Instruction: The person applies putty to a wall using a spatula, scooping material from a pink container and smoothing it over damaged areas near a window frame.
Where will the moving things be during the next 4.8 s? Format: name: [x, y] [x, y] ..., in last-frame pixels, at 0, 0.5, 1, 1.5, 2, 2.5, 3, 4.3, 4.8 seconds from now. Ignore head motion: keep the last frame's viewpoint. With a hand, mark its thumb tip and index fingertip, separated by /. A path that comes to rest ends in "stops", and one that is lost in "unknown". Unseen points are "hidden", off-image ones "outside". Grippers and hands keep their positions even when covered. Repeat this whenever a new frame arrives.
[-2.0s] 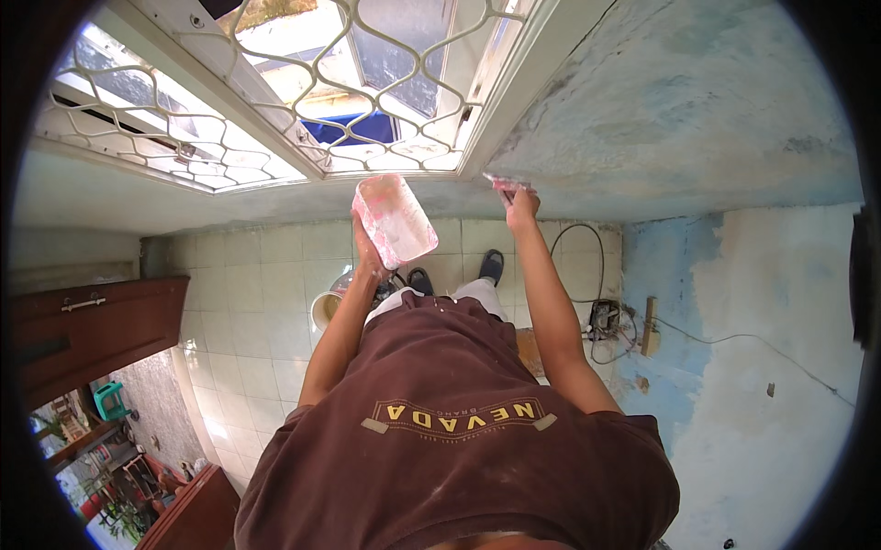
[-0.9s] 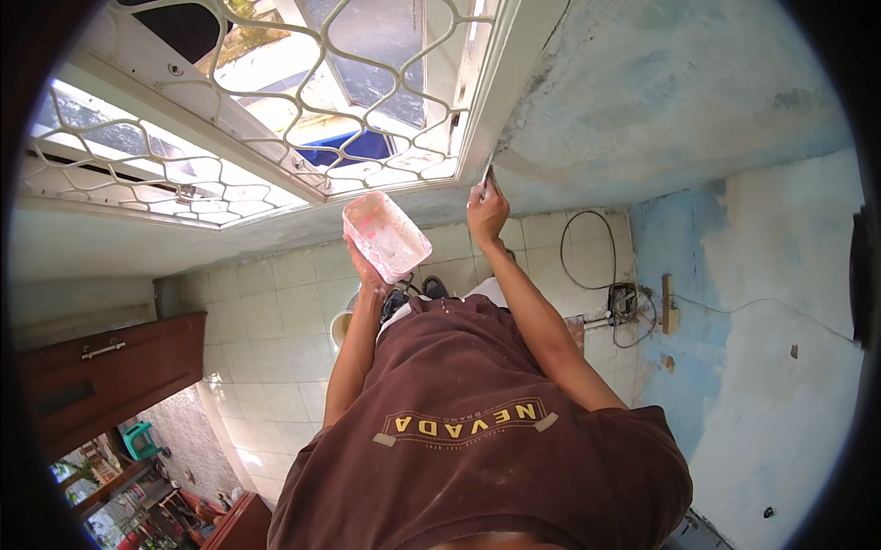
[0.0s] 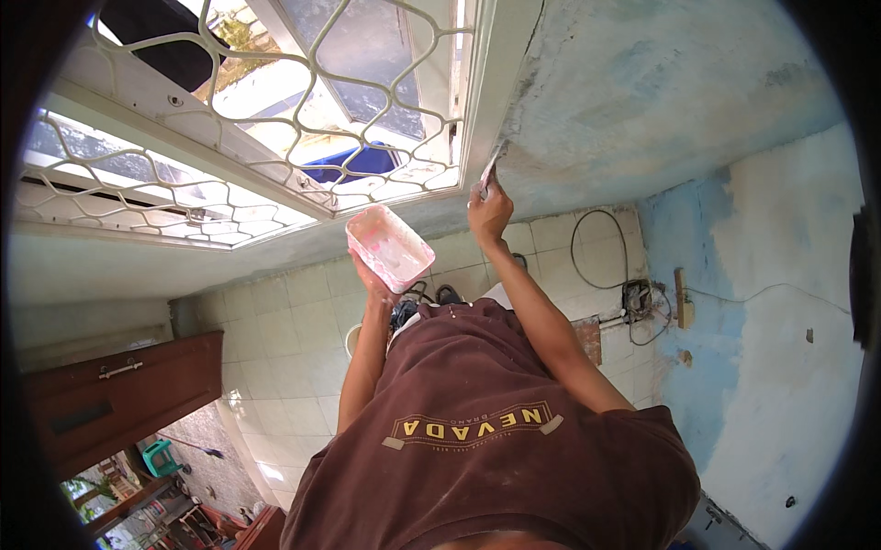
red putty spatula: [489, 170] [490, 174] [486, 167] [484, 158] [488, 156] [495, 160] [489, 177] [475, 191] [473, 192]
left hand: [348, 248]/[376, 224] [353, 242]/[380, 218] [354, 238]/[382, 216] [355, 236]/[384, 212] [356, 236]/[385, 213] [359, 234]/[388, 211] [354, 251]/[383, 231] [354, 261]/[382, 243] [352, 264]/[382, 245]
right hand: [480, 182]/[487, 172] [479, 183]/[487, 171] [474, 181]/[487, 160] [475, 184]/[482, 171] [481, 179]/[491, 158] [490, 178]/[498, 161] [478, 192]/[481, 188] [468, 202]/[471, 196] [463, 204]/[467, 200]

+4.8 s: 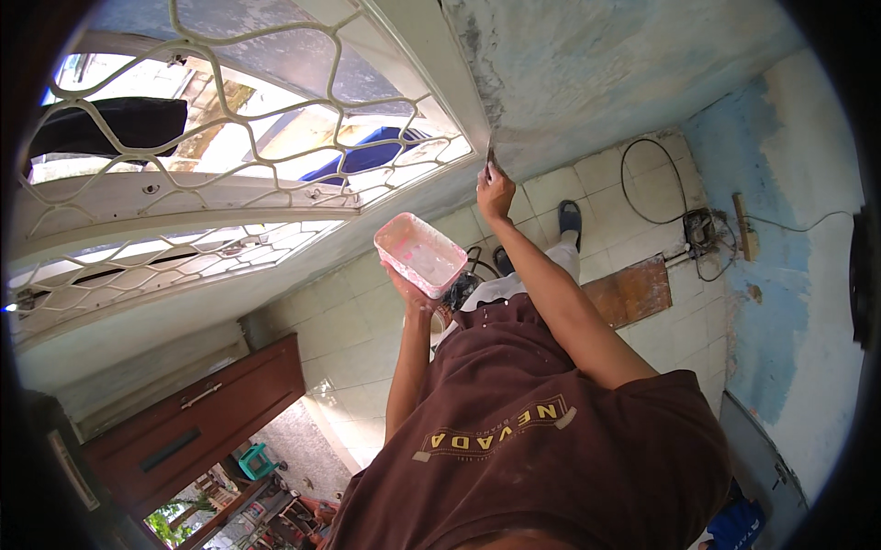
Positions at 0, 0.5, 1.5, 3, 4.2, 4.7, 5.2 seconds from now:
pink rectangular putty container: [420, 254] [430, 242] [425, 261] hidden [440, 239] [459, 216] [462, 223]
red putty spatula: [490, 155] [517, 175] [518, 146] [536, 154] [536, 166] [486, 211] [481, 215]
right hand: [483, 170]/[487, 165] [530, 181]/[526, 179] [521, 139]/[508, 143] [536, 147]/[529, 147] [550, 160]/[546, 160] [495, 213]/[497, 185] [493, 210]/[500, 184]

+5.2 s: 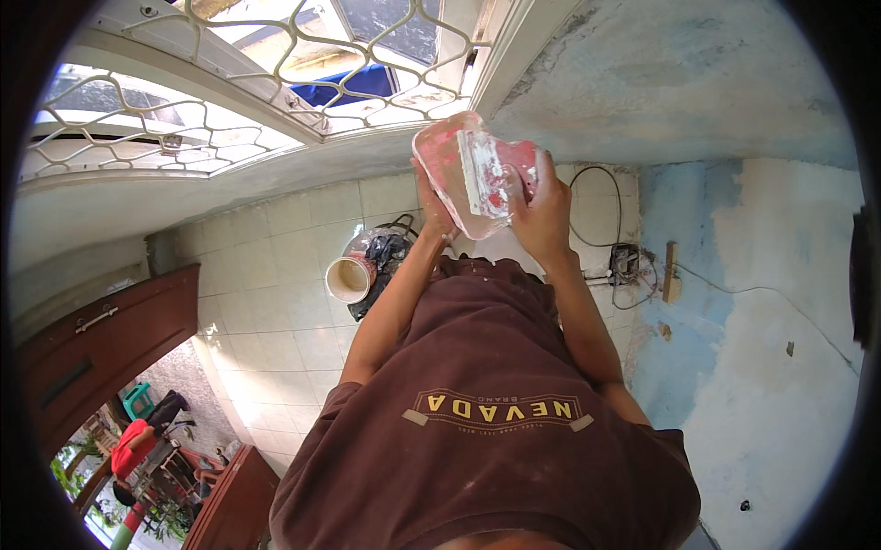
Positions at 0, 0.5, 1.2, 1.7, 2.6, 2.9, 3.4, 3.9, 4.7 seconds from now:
pink rectangular putty container: [456, 176] [469, 173] [476, 184] [407, 199] [379, 213] [387, 205] [398, 198] [382, 217] [387, 203]
red putty spatula: [496, 172] [489, 184] [525, 176] [512, 156] [495, 144] [505, 139] [520, 127] [494, 141] [498, 142]
left hand: [411, 156]/[456, 131] [424, 154]/[468, 133] [431, 159]/[473, 149] [363, 193]/[393, 175] [336, 215]/[369, 193] [344, 205]/[375, 184] [353, 194]/[386, 173] [343, 212]/[374, 191] [344, 198]/[375, 180]
right hand: [510, 171]/[524, 151] [497, 187]/[505, 155] [544, 168]/[539, 160] [519, 155]/[523, 155] [505, 136]/[508, 145] [516, 127]/[516, 133] [530, 131]/[534, 128] [504, 140]/[506, 143] [512, 140]/[508, 140]

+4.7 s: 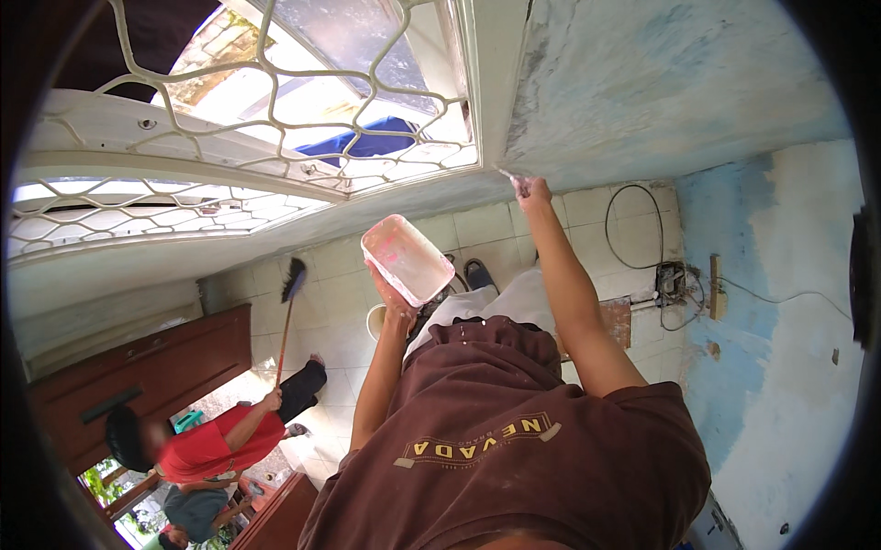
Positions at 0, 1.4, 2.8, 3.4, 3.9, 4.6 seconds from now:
red putty spatula: [516, 180] [519, 170] [528, 169] [530, 172] [531, 200] [525, 174]
right hand: [530, 176]/[526, 176] [536, 168]/[531, 168] [531, 169]/[532, 166] [529, 170]/[537, 165] [531, 200]/[536, 197] [531, 177]/[531, 171]

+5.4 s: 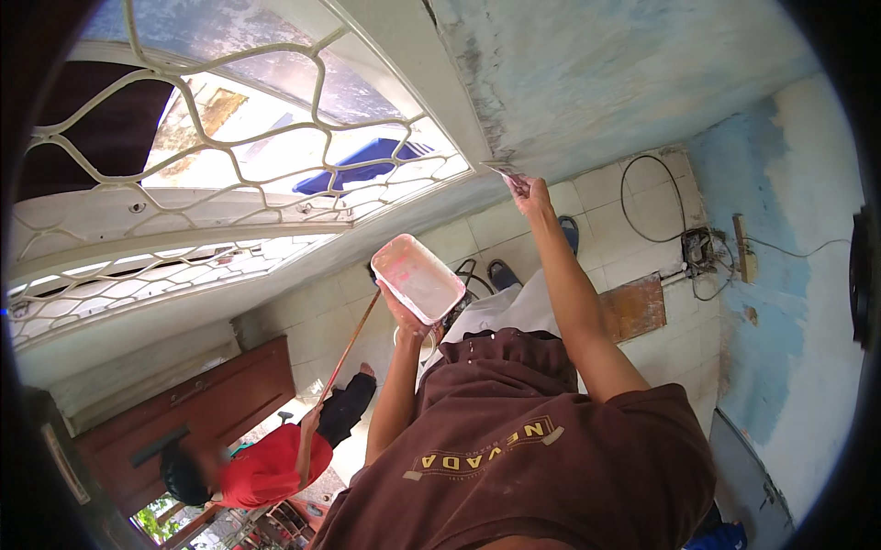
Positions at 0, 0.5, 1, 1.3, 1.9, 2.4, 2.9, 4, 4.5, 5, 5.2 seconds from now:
pink rectangular putty container: [417, 279] [426, 261] [415, 253] [419, 247] [424, 227] [418, 236] [407, 239] [410, 250] [430, 224] stops
red putty spatula: [509, 177] [522, 192] [498, 179] [513, 168] [509, 173] [571, 162] [531, 167] [526, 164] [546, 136] [570, 151] [544, 159]
left hand: [378, 280]/[411, 255] [384, 261]/[414, 234] [374, 250]/[403, 226] [376, 245]/[406, 222] [379, 226]/[411, 200] [375, 234]/[402, 207] [365, 239]/[393, 213] [368, 251]/[396, 224] [385, 226]/[417, 198] stops
right hand: [520, 176]/[515, 174] [533, 187]/[531, 186] [513, 177]/[510, 176] [526, 164]/[519, 163] [519, 170]/[519, 167] [571, 162]/[574, 154] [534, 161]/[540, 153] [529, 163]/[535, 158] [549, 128]/[548, 122] [575, 152]/[580, 145] [549, 159]/[556, 156]

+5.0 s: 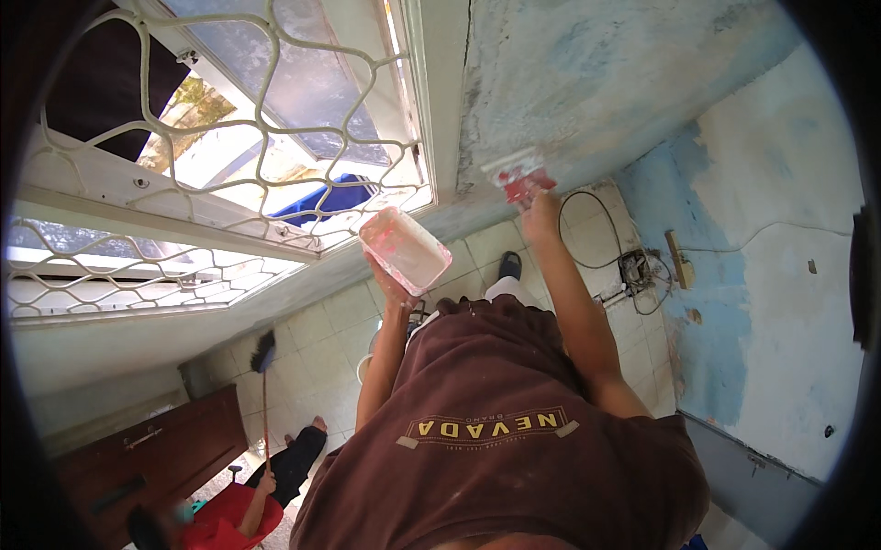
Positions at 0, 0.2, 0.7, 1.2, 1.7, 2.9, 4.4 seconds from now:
pink rectangular putty container: [405, 250] [404, 253] [401, 259] [404, 259] [390, 276] [386, 277] [537, 235]
red putty spatula: [522, 179] [496, 190] [493, 165] [520, 166] [477, 190] [471, 194] [584, 236]
left hand: [364, 252]/[389, 227] [362, 254]/[387, 229] [360, 261]/[385, 235] [363, 261]/[388, 236] [350, 280]/[373, 253] [345, 280]/[365, 251] [497, 211]/[529, 199]
right hand: [526, 178]/[529, 174] [501, 190]/[506, 187] [498, 159]/[502, 155] [525, 174]/[527, 168] [481, 185]/[485, 182] [479, 187]/[480, 184] [608, 242]/[601, 225]

